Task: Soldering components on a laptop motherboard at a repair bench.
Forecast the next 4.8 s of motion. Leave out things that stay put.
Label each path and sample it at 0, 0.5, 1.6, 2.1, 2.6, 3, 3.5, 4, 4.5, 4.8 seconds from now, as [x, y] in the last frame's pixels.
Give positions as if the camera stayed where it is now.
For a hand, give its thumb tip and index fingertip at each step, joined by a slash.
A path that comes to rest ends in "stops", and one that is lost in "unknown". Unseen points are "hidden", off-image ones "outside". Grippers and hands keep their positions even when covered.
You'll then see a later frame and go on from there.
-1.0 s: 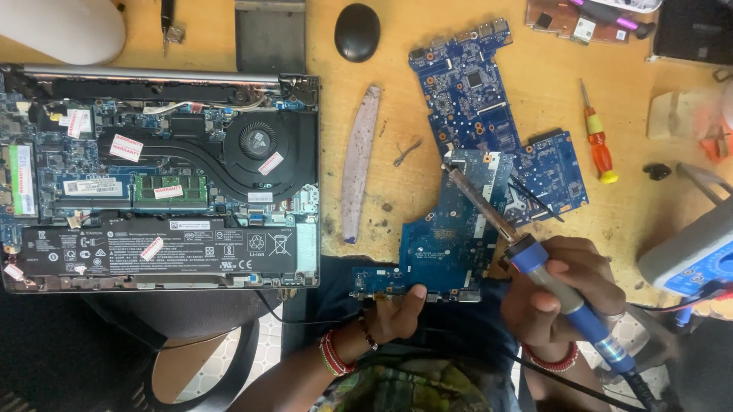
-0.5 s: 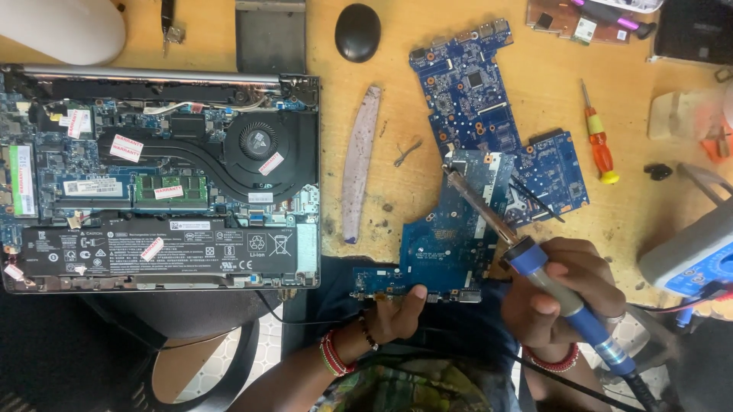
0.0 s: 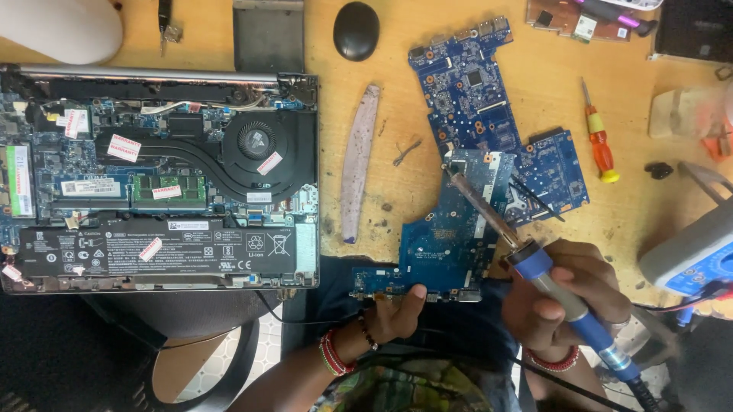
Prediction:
left hand: [422, 298]/[417, 296] [425, 294]/[403, 308] [426, 292]/[412, 294] [427, 299]/[426, 283] [421, 297]/[415, 301] [419, 301]/[421, 296] [422, 300]/[426, 296] [426, 293]/[402, 309] [427, 299]/[402, 310] [423, 295]/[408, 305]
right hand: [551, 306]/[554, 278] [545, 292]/[557, 269] stops

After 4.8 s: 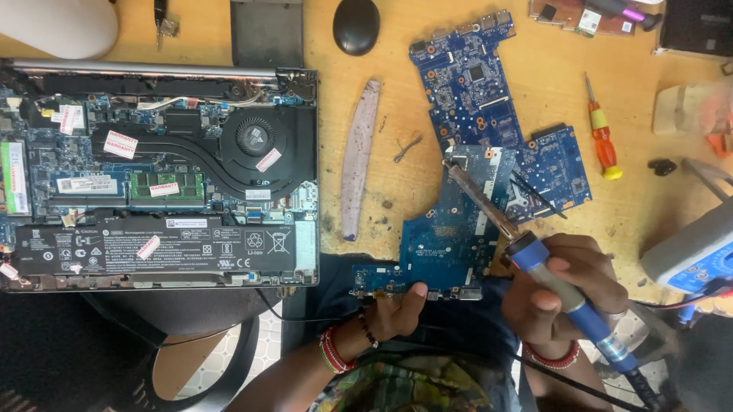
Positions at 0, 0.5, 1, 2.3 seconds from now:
left hand: [423, 292]/[408, 302] [428, 302]/[407, 310] [425, 294]/[402, 307] [421, 297]/[422, 294]

